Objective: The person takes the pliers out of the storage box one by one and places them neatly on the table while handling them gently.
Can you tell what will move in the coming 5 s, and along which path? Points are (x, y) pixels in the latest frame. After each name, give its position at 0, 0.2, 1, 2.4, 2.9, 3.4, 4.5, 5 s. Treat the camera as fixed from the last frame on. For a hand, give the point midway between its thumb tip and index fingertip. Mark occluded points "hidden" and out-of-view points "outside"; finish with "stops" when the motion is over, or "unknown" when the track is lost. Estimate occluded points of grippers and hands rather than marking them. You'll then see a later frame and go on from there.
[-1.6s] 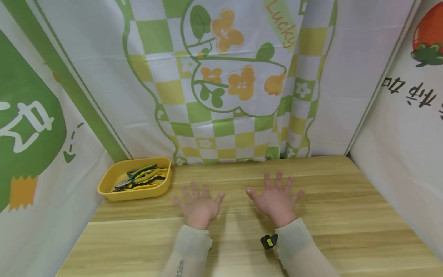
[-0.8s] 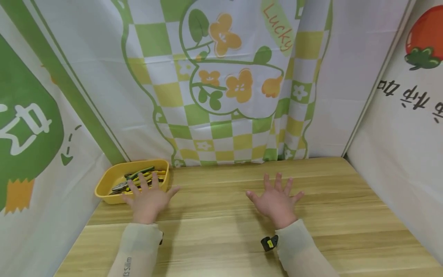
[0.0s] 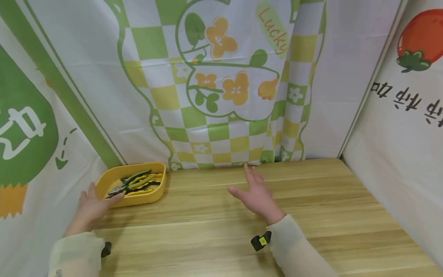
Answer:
yellow plastic storage box: (132, 185) (129, 185) hidden (142, 187) (156, 188) (170, 190) (206, 199) (218, 199)
green and yellow handled pliers: (132, 182) (130, 183) hidden (142, 184) (155, 186) (169, 188) (204, 195) (216, 197)

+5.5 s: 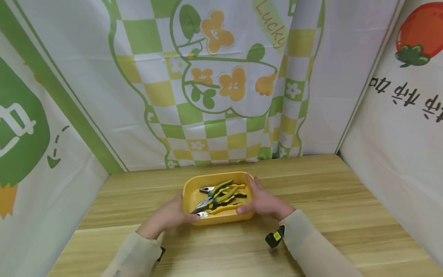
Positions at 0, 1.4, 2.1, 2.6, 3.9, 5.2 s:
yellow plastic storage box: (219, 199) (222, 199) (229, 201) (230, 204) (232, 210) (234, 210)
green and yellow handled pliers: (216, 196) (218, 196) (223, 199) (225, 203) (227, 207) (228, 207)
right hand: (236, 190) (245, 194) (251, 198) (254, 202) (259, 208) (268, 167)

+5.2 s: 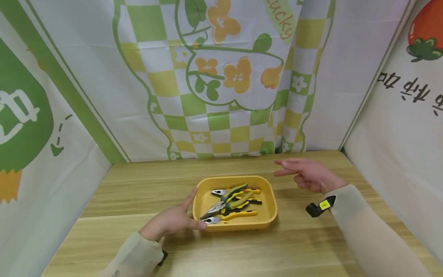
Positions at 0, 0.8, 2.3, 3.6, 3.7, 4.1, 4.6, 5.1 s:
green and yellow handled pliers: (229, 201) (229, 201) (231, 203) (232, 204) (232, 205) (232, 208) (233, 200) (237, 192)
right hand: (271, 161) (241, 175) (235, 188) (243, 192) (244, 191) (245, 200) (248, 194) (249, 192)

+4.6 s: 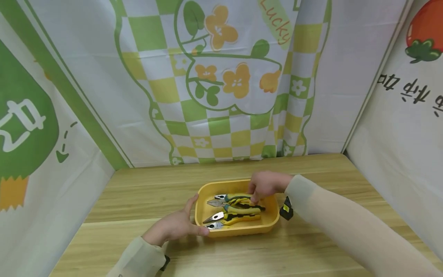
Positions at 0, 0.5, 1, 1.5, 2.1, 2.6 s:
green and yellow handled pliers: (234, 204) (238, 195) (242, 188) (256, 178) (278, 174) (296, 184)
right hand: (249, 197) (250, 196) (255, 192) (266, 186) (283, 185) (299, 194)

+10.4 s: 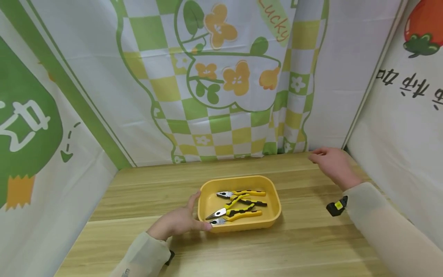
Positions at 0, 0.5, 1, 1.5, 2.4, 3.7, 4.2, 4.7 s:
yellow and black needle-nose pliers: (234, 209) (234, 209) (234, 209) (234, 209) (234, 209) (234, 208) (233, 201) (233, 192)
right hand: (300, 154) (273, 153) (248, 160) (237, 177) (239, 193) (234, 198) (234, 192) (233, 182)

